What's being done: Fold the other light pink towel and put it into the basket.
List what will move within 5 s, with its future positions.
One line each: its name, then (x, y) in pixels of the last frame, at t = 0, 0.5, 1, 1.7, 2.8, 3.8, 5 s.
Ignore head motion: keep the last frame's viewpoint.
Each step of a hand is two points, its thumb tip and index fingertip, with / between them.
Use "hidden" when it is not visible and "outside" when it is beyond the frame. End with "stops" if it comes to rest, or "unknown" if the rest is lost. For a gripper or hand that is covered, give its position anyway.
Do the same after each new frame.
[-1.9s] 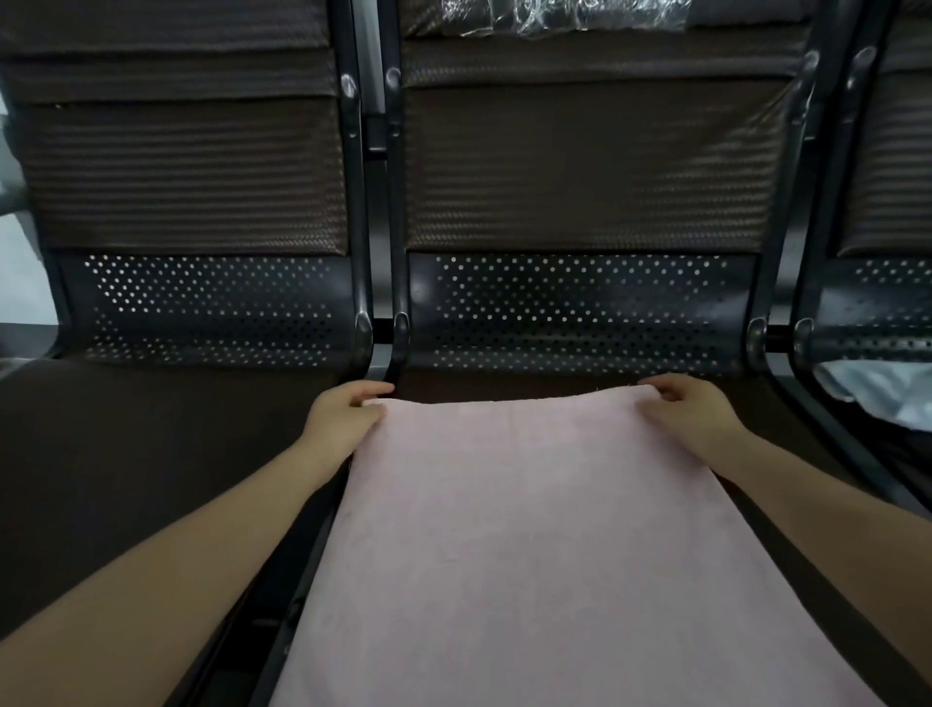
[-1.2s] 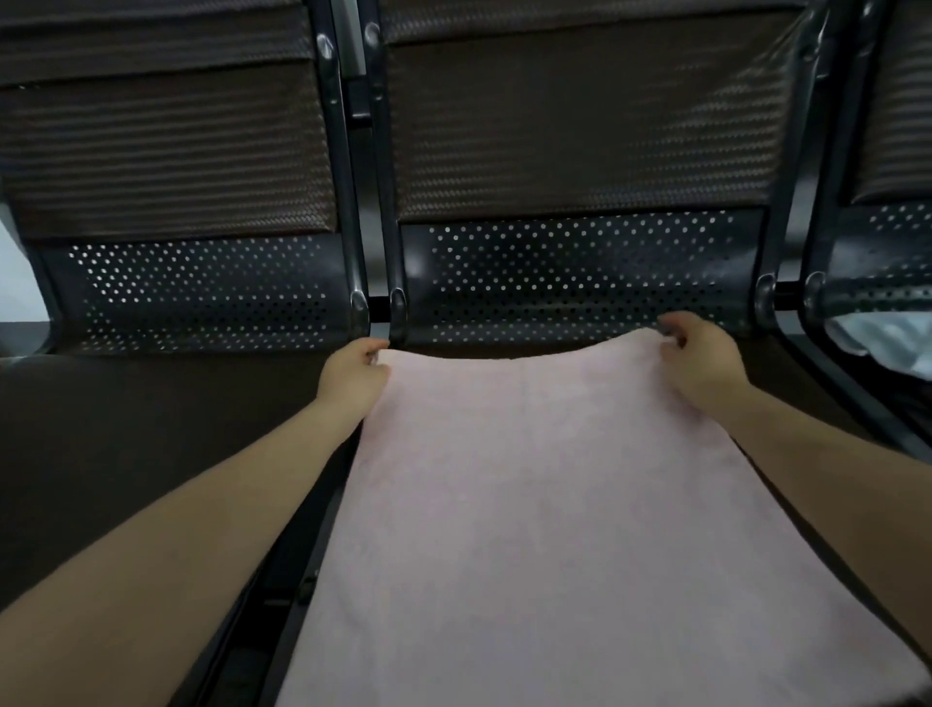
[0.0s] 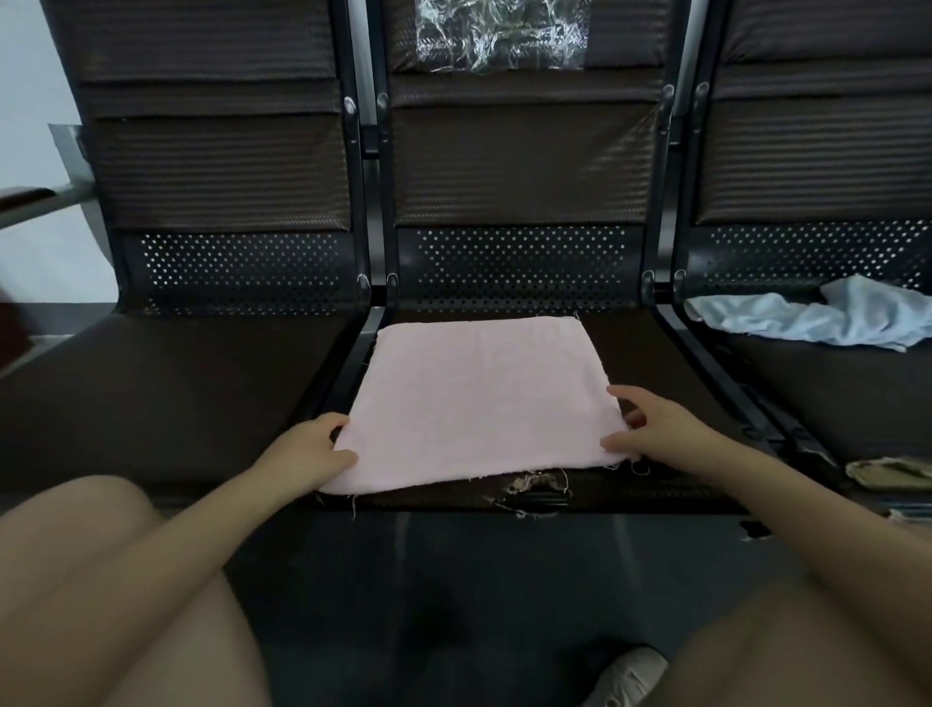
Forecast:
light pink towel: (478, 399) (470, 395) (477, 396) (477, 393) (478, 375) (475, 376) (489, 435)
left hand: (355, 449)/(350, 411) (450, 451)/(468, 424) (473, 468)/(492, 439) (461, 471)/(486, 453) (371, 360)/(393, 351) (336, 378)/(356, 362) (372, 364)/(364, 330)
right hand: (600, 441)/(602, 388) (595, 407)/(589, 385) (627, 436)/(626, 415) (635, 422)/(628, 408) (569, 361)/(548, 359) (613, 369)/(597, 356) (607, 385)/(620, 358)

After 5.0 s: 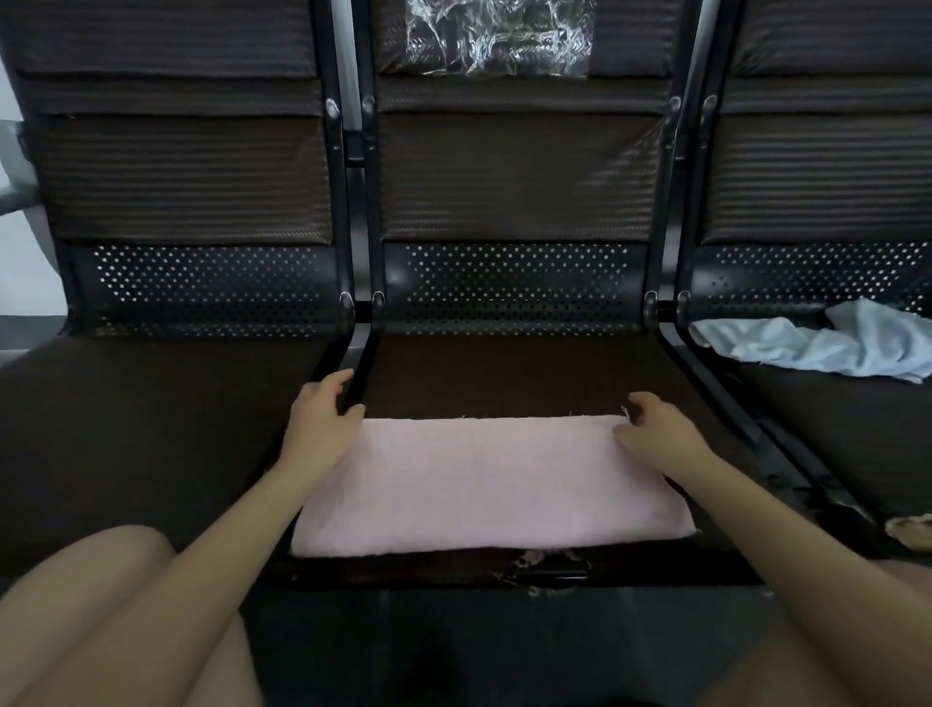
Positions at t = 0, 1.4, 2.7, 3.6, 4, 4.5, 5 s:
light pink towel: (491, 484) (491, 487) (462, 452) (434, 465) (478, 456) (456, 463) (441, 468)
left hand: (358, 404)/(348, 365) (372, 429)/(392, 417) (488, 499)/(509, 475) (438, 451)/(441, 420) (429, 437)/(450, 428) (434, 438)/(422, 395) (413, 431)/(387, 400)
right hand: (619, 426)/(631, 394) (583, 438)/(579, 430) (608, 400)/(612, 366) (472, 447)/(485, 410) (525, 401)/(506, 365) (487, 421)/(479, 408) (457, 431)/(486, 396)

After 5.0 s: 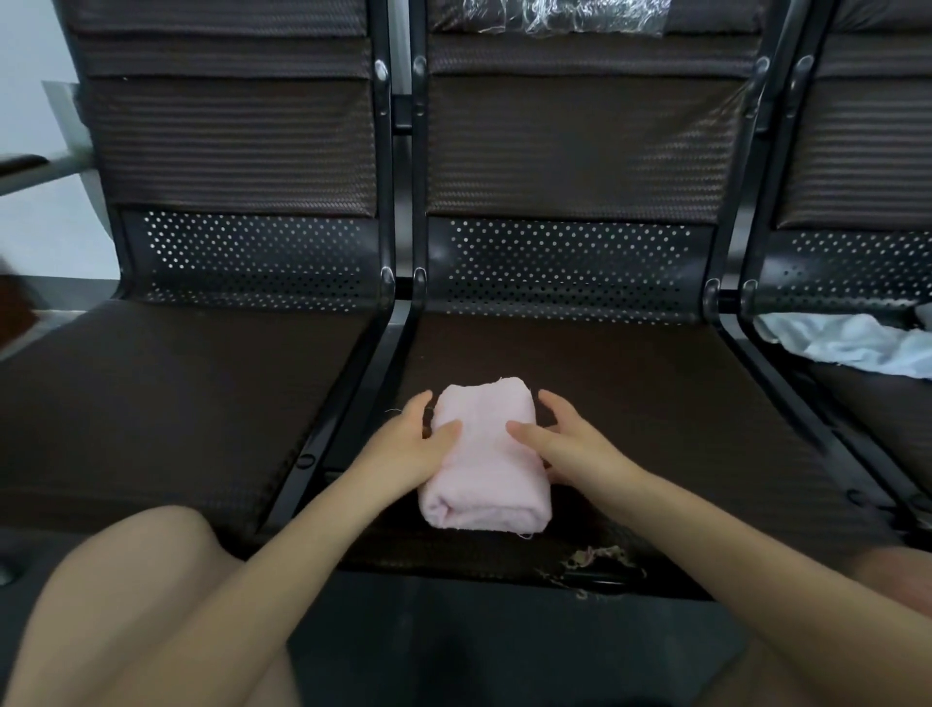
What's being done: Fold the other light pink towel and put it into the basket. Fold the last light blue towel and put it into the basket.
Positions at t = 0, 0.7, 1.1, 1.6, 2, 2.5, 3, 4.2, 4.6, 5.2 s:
light pink towel: (485, 456) (497, 447) (288, 373) outside outside outside outside hidden hidden hidden
light blue towel: (856, 341) (856, 341) (856, 341) (856, 341) (856, 341) (856, 341) (856, 341) (856, 341) outside (930, 348)
left hand: (459, 416)/(431, 382) (444, 419)/(433, 379) (233, 336)/(276, 348) outside outside outside outside (774, 338)/(766, 309) (786, 319)/(780, 310) (817, 332)/(817, 316)
right hand: (505, 420)/(534, 384) (488, 404)/(486, 360) (277, 304)/(265, 259) outside outside outside outside (901, 360)/(889, 362) (920, 335)/outside (928, 356)/(929, 343)

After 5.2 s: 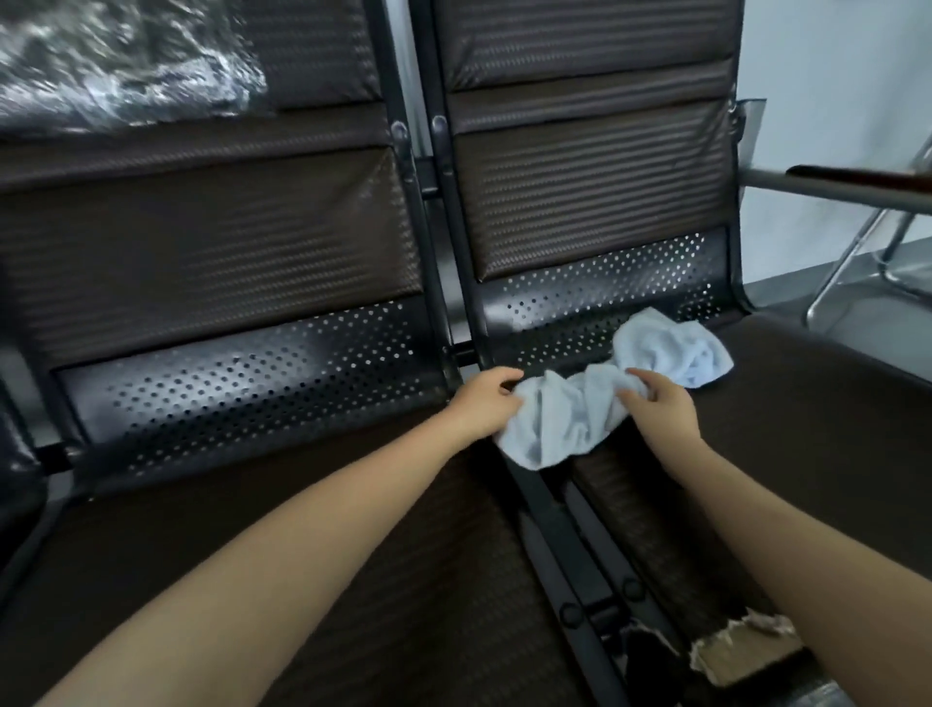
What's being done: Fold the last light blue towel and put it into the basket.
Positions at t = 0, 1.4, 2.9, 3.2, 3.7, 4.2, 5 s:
light blue towel: (612, 391) (109, 667) (131, 635) (112, 670) outside (219, 662) outside
left hand: (521, 397)/(524, 373) outside/(7, 598) (64, 695)/(52, 610) (45, 669)/(68, 654) outside (123, 636)/(124, 576) outside
right hand: (621, 390)/(624, 372) (207, 550)/(218, 517) (198, 658)/(186, 650) (191, 601)/(186, 586) (366, 689)/(371, 615) (332, 594)/(367, 547) (230, 583)/(216, 569)

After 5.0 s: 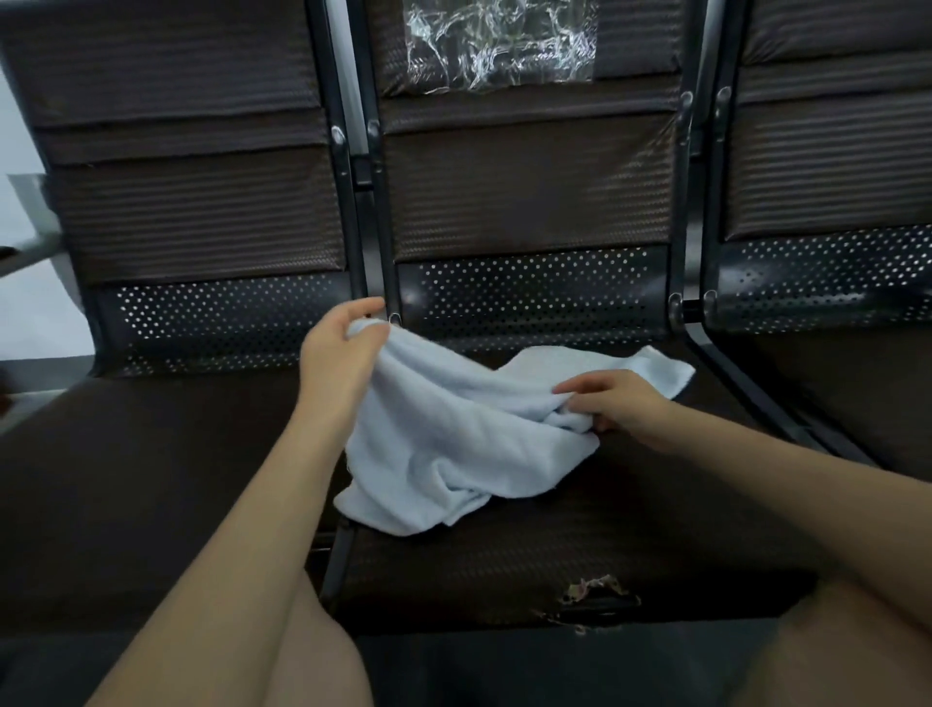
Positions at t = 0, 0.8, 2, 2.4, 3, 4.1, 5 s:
light blue towel: (473, 426) (585, 470) (564, 472) (599, 483) (612, 486) (591, 502) (552, 499)
left hand: (378, 322)/(385, 295) (454, 473)/(465, 445) (463, 380)/(478, 362) (458, 465)/(485, 430) (538, 426)/(529, 401) (563, 455)/(563, 412) (455, 453)/(444, 428)
right hand: (567, 406)/(554, 396) (748, 468)/(724, 459) (601, 378)/(594, 366) (769, 392)/(760, 377) (755, 434)/(759, 412) (653, 432)/(635, 428) (659, 450)/(656, 418)

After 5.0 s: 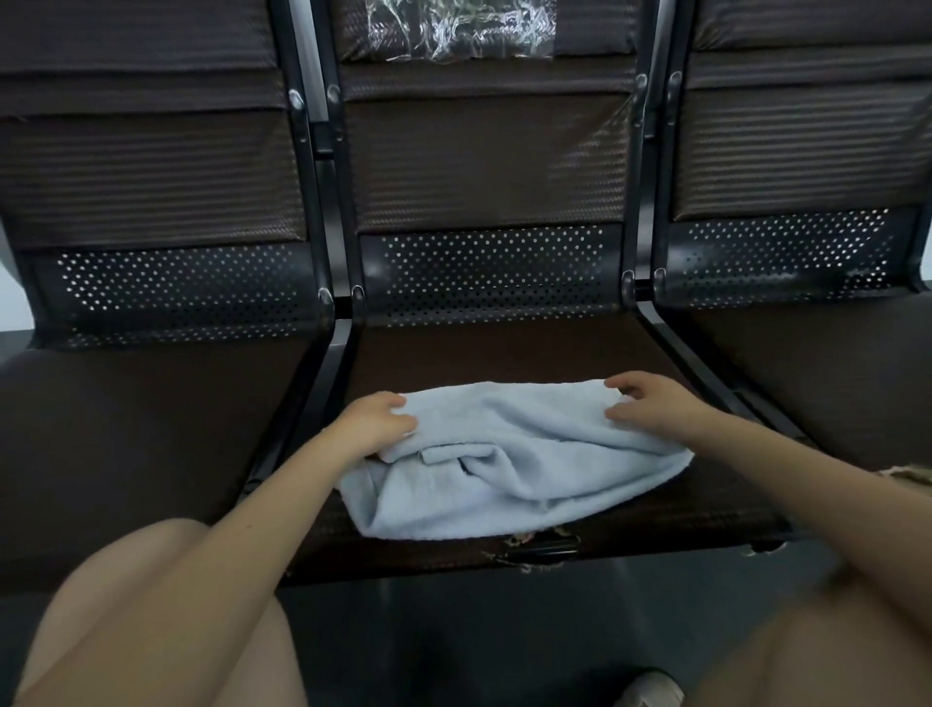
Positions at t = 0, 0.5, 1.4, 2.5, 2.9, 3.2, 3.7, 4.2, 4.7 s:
light blue towel: (507, 458) (510, 435) (506, 413) (489, 416) (466, 407) (467, 399) (471, 404) (466, 404) (475, 403)
left hand: (415, 416)/(405, 394) (400, 303)/(416, 277) (437, 414)/(431, 401) (443, 409)/(451, 394) (339, 361)/(350, 338) (354, 350)/(351, 343) (406, 406)/(392, 401) (418, 408)/(438, 394) (368, 374)/(368, 362)
right hand: (604, 410)/(603, 383) (590, 298)/(580, 281) (604, 391)/(616, 394) (579, 395)/(568, 386) (592, 370)/(580, 350) (610, 317)/(601, 306) (573, 410)/(573, 393) (571, 400)/(544, 375) (583, 359)/(582, 347)

